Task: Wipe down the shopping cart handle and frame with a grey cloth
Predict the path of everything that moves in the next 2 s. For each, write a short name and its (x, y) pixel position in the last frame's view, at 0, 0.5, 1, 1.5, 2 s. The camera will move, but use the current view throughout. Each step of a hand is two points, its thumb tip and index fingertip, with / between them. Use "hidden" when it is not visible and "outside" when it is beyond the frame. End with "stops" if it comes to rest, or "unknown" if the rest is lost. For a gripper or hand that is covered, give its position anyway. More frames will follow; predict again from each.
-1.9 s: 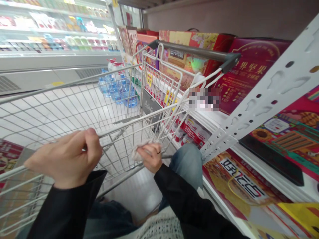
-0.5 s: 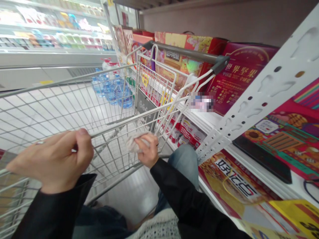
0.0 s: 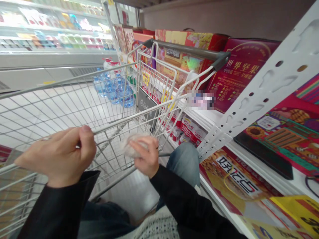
grey cloth: (133, 146) (137, 162) (141, 147) (162, 118) (140, 162)
right hand: (139, 150)/(130, 143) (142, 162)/(134, 159) (144, 150)/(139, 143) (165, 124)/(169, 114) (147, 164)/(139, 158)

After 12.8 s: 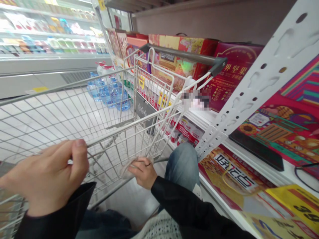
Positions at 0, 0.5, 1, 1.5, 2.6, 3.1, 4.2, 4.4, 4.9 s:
grey cloth: (129, 168) (119, 164) (126, 159) (94, 170) (74, 210) outside outside outside outside
right hand: (136, 171)/(126, 169) (128, 165)/(118, 165) (132, 165)/(122, 167) (109, 172)/(90, 177) (82, 208)/(63, 221) (32, 215)/outside outside outside outside

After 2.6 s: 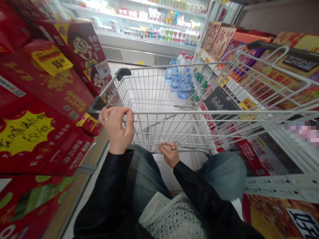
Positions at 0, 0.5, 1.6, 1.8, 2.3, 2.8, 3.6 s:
grey cloth: (162, 147) (159, 128) (140, 125) (133, 124) (122, 122) (114, 137) (96, 121)
left hand: (131, 115)/(132, 115) (125, 117)/(132, 114) (86, 114)/(99, 110) (85, 115)/(98, 111) (87, 115)/(98, 111) (86, 119)/(97, 111) unknown
right hand: (166, 149)/(158, 148) (166, 135)/(159, 132) (149, 133)/(138, 127) (141, 132)/(131, 126) (132, 129)/(121, 123) (122, 139)/(113, 135) (107, 131)/(96, 124)

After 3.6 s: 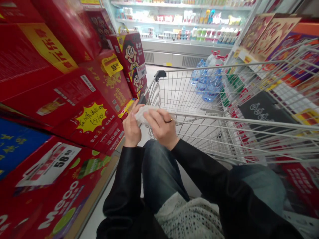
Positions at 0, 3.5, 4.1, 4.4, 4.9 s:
grey cloth: (145, 115) (192, 147) (199, 147) (253, 131) (226, 139)
right hand: (151, 125)/(145, 118) (197, 149)/(189, 147) (203, 150)/(195, 148) (248, 137)/(255, 131) (234, 143)/(231, 139)

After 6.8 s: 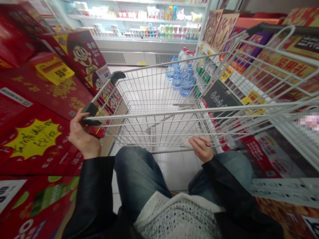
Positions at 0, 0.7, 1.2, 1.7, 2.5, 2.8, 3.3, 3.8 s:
grey cloth: (190, 141) (212, 134) (216, 135) (288, 96) (226, 127) (211, 135) (214, 139) outside
left hand: (76, 124)/(87, 115) (116, 115)/(105, 104) (221, 120)/(221, 103) (213, 119)/(218, 106) (210, 119)/(215, 105) (209, 119)/(214, 106) stops
right hand: (198, 143)/(190, 141) (218, 139)/(214, 134) (211, 139)/(208, 134) (276, 110)/(299, 96) (229, 132)/(230, 125) (220, 139)/(213, 135) (217, 143)/(213, 138) (229, 137)/(229, 128)

